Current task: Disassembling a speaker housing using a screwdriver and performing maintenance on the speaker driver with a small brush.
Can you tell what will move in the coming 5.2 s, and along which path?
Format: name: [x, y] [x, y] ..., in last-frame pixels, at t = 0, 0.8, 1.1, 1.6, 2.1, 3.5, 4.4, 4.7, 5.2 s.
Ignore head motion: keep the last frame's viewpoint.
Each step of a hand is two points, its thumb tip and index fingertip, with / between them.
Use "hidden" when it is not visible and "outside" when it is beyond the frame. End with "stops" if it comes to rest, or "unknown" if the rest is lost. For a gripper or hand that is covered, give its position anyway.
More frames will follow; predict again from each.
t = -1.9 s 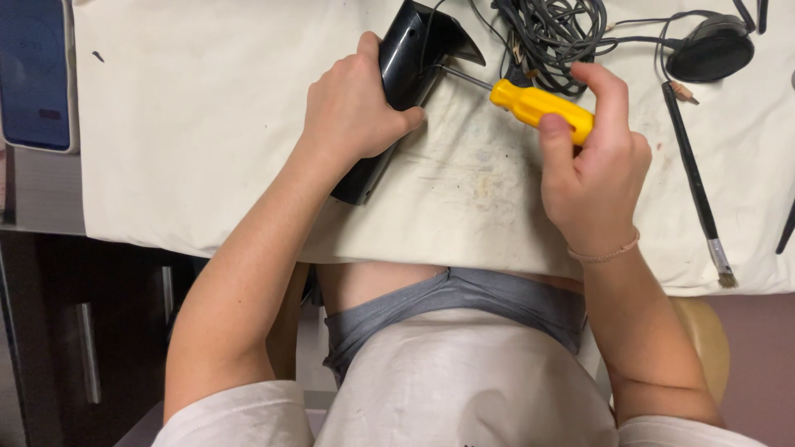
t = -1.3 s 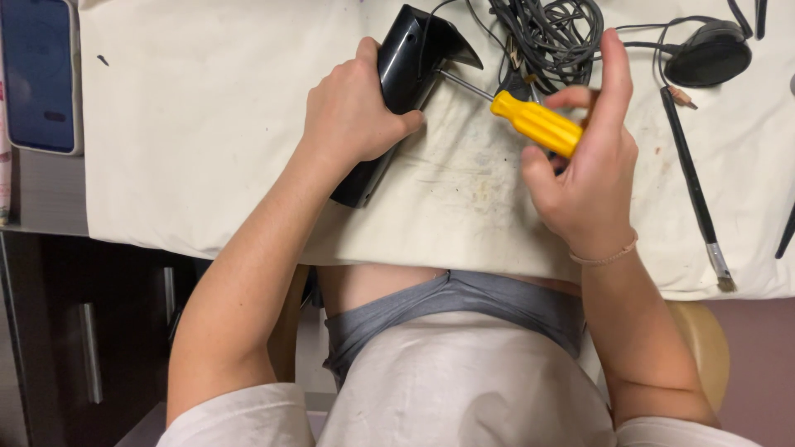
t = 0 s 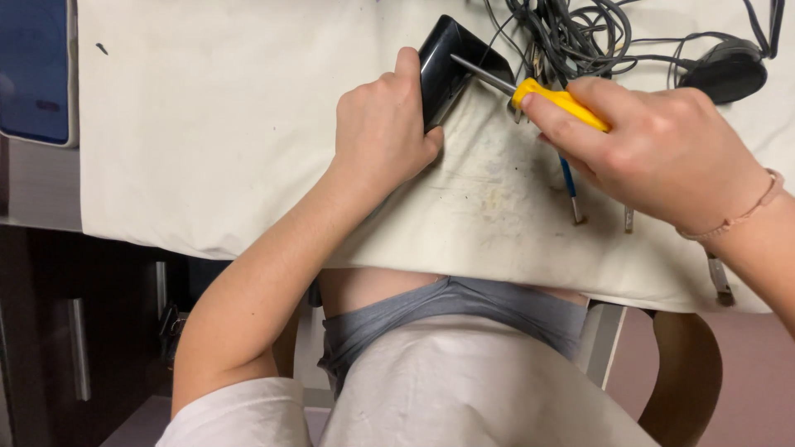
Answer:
yellow-handled screwdriver: [534, 97] [523, 106] [529, 91] [535, 86] [543, 82] [542, 96] [543, 83] [601, 86] [588, 146]
black speaker housing with stand: [435, 89] [430, 89] [430, 90] [429, 88] [428, 91] [429, 90] [417, 126] [416, 126] [329, 56]
left hand: [428, 131]/[404, 88] [431, 130]/[398, 82] [432, 128]/[398, 83] [432, 128]/[398, 83] [435, 127]/[398, 85] [434, 128]/[398, 85] [387, 174]/[422, 102] [410, 142]/[425, 140] [261, 53]/[342, 24]
right hand: [561, 122]/[533, 102] [521, 121]/[595, 40] [601, 95]/[604, 64] [566, 110]/[592, 58] [574, 108]/[612, 50] [581, 125]/[625, 51] [604, 59]/[573, 76] [690, 75]/[643, 83] [636, 156]/[632, 125]

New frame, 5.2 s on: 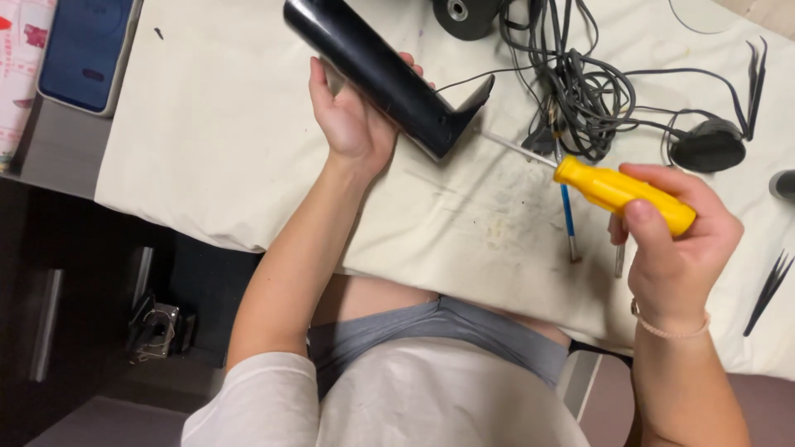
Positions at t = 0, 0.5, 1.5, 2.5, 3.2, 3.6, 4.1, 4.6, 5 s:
yellow-handled screwdriver: [594, 184] [537, 189] [528, 192] [528, 178] [523, 180] [517, 190] [532, 188] [526, 184] [527, 167]
black speaker housing with stand: [373, 72] [388, 80] [441, 85] [427, 100] [423, 102] [432, 111] [432, 110] [429, 104] [427, 99]
left hand: [314, 59]/[389, 47] [389, 80]/[421, 64] [466, 100]/[456, 54] [444, 73]/[448, 62] [440, 69]/[451, 66] [462, 89]/[444, 75] [456, 85]/[456, 79] [448, 79]/[454, 70] [440, 67]/[457, 67]
right hand: [637, 197]/[633, 171] [566, 199]/[573, 176] [544, 193]/[537, 215] [579, 184]/[563, 178] [548, 205]/[547, 176] [531, 212]/[532, 184] [551, 219]/[576, 181] [538, 207]/[566, 187] [595, 166]/[585, 147]

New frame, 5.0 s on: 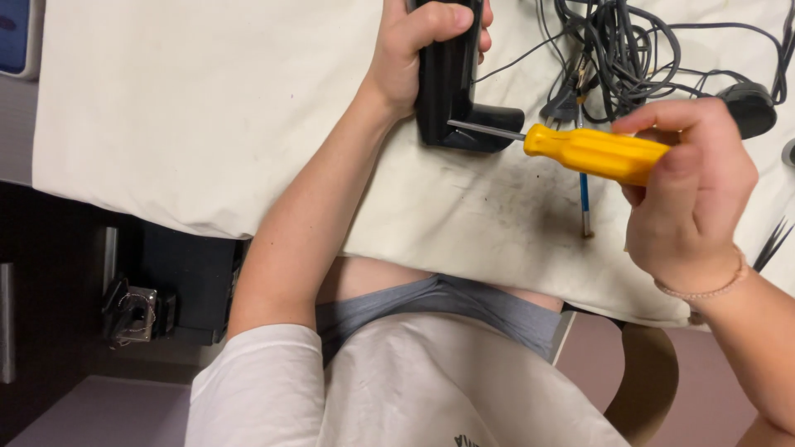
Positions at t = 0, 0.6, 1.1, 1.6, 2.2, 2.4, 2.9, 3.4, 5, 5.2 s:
yellow-handled screwdriver: [565, 147] [584, 125] [582, 125] [580, 125] [580, 126] [588, 127] [585, 124] [582, 143] [559, 176] [547, 161]
black speaker housing with stand: [446, 60] [444, 53] [443, 52] [440, 34] [440, 24] [442, 27] [442, 27] [444, 29] [560, 77] [501, 28]
black speaker front panel with driver: hidden hidden hidden hidden hidden hidden hidden hidden [482, 73] [416, 30]
left hand: [467, 19]/[484, 19] [461, 12]/[475, 14] [462, 15]/[477, 13] outside/[492, 1] outside outside outside outside [493, 154]/outside [435, 104]/outside
right hand: [657, 152]/[633, 124] [634, 147]/[679, 83] [679, 101]/[641, 89] [639, 109]/[700, 56] [676, 124]/[650, 79] [652, 150]/[706, 60] [673, 129]/[657, 75] [647, 184]/[700, 41] [566, 199]/[586, 172] [567, 154]/[562, 132]

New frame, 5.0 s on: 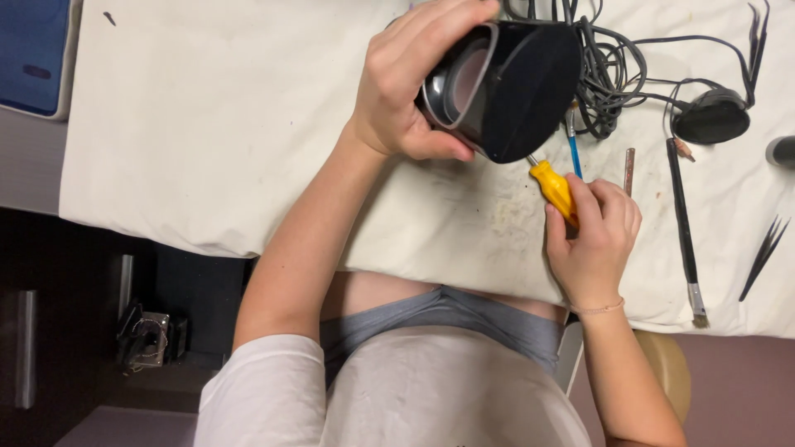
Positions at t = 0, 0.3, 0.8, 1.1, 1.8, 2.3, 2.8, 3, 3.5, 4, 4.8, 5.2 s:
yellow-handled screwdriver: [548, 181] [533, 167] [540, 181] stops
black speaker housing with stand: [522, 87] [468, 48] [445, 34] [440, 23] [431, 1] outside outside outside outside outside outside [551, 39]
black speaker front panel with driver: [453, 87] [395, 54] [359, 23] [352, 19] [338, 11] [325, 10] outside outside outside outside [363, 19] [385, 98]
small black screw: hidden hidden hidden [431, 117] [431, 117] [427, 110] [433, 125] [427, 145] hidden hidden hidden hidden
left hand: [468, 158]/[485, 10] [415, 118]/outside [322, 19]/outside unknown
right hand: [555, 202]/[571, 175] [549, 159]/[543, 139] [518, 90]/[517, 98] [518, 96]/[517, 94] [498, 76]/[493, 73] [439, 123]/[420, 115] [434, 126]/[425, 122] [421, 144]/[411, 141] [116, 7]/[114, 26] [71, 29]/[129, 36] [487, 67]/[516, 12] [572, 114]/[579, 64]

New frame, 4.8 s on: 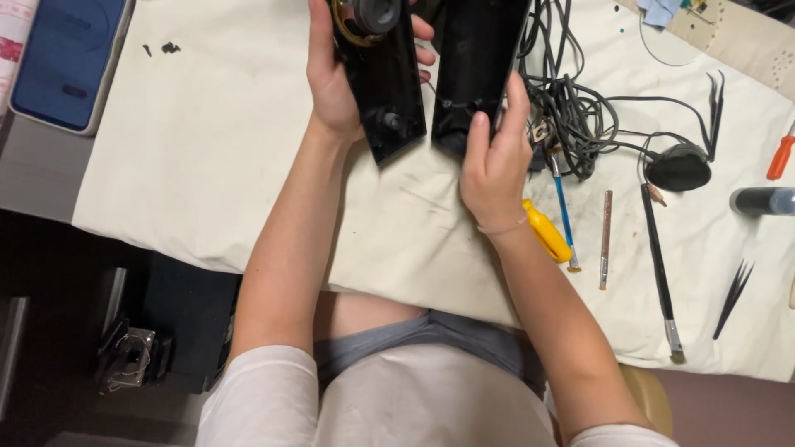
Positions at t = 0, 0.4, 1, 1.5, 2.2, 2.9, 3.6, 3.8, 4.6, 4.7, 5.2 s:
yellow-handled screwdriver: [535, 220] [535, 220] [535, 220] [537, 218] [627, 225] stops
black speaker housing with stand: [478, 56] [541, 95] [543, 81] stops
black speaker front panel with driver: [383, 68] [395, 134] [398, 169] [389, 163] [382, 157] [383, 146] [388, 144] [388, 143] [387, 145] stops
small brush with translucent brown handle: [606, 240] [606, 240] hidden hidden hidden [413, 70] [381, 70] [381, 76] [376, 80] [373, 81] [365, 90]
left hand: [314, 2]/[420, 28] [340, 81]/[432, 89] [349, 119]/[412, 105] [301, 89]/[385, 74] [308, 122]/[346, 90] [307, 102]/[351, 63] [319, 93]/[368, 65] [320, 95]/[369, 66] [323, 93]/[371, 62] stops
right hand: [485, 114]/[512, 70] [558, 157]/[565, 116] [614, 180]/[602, 194] [556, 241]/[575, 234] [666, 243]/[699, 230] [397, 58]/[380, 61] [350, 52]/[346, 69] [353, 56]/[347, 74] [348, 63]/[346, 84] [352, 62]/[347, 86] [341, 74]/[337, 97]

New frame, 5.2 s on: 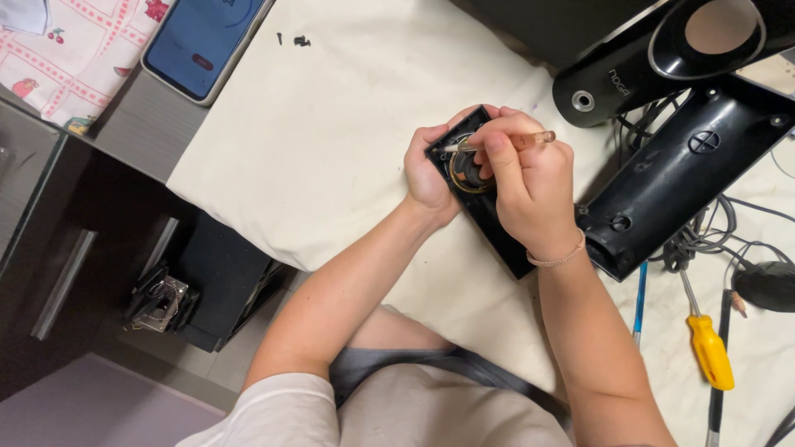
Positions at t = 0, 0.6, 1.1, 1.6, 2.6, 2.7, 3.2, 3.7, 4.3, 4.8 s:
black speaker front panel with driver: [482, 192] [485, 192] [486, 194] [489, 193] [492, 168] [491, 169] [504, 173] [506, 163] stops
small brush with translucent brown handle: [497, 143] [508, 140] [509, 148] [525, 145] [619, 166] [615, 167] [602, 193] [599, 202] stops
left hand: [440, 124]/[499, 105] [444, 123]/[499, 103] [442, 130]/[495, 112] [447, 122]/[503, 108] [458, 57]/[546, 69] [456, 56]/[540, 69] [481, 76]/[555, 91] [460, 82]/[530, 81] [460, 87]/[535, 79] [459, 87]/[537, 74]
right hand: [489, 129]/[470, 145] [493, 121]/[478, 135] [498, 132]/[483, 150] [509, 129]/[495, 151] [612, 156]/[582, 142] [598, 158]/[572, 141] [605, 192]/[580, 172] [601, 204]/[572, 184] [601, 202]/[569, 186] [601, 199]/[566, 190]

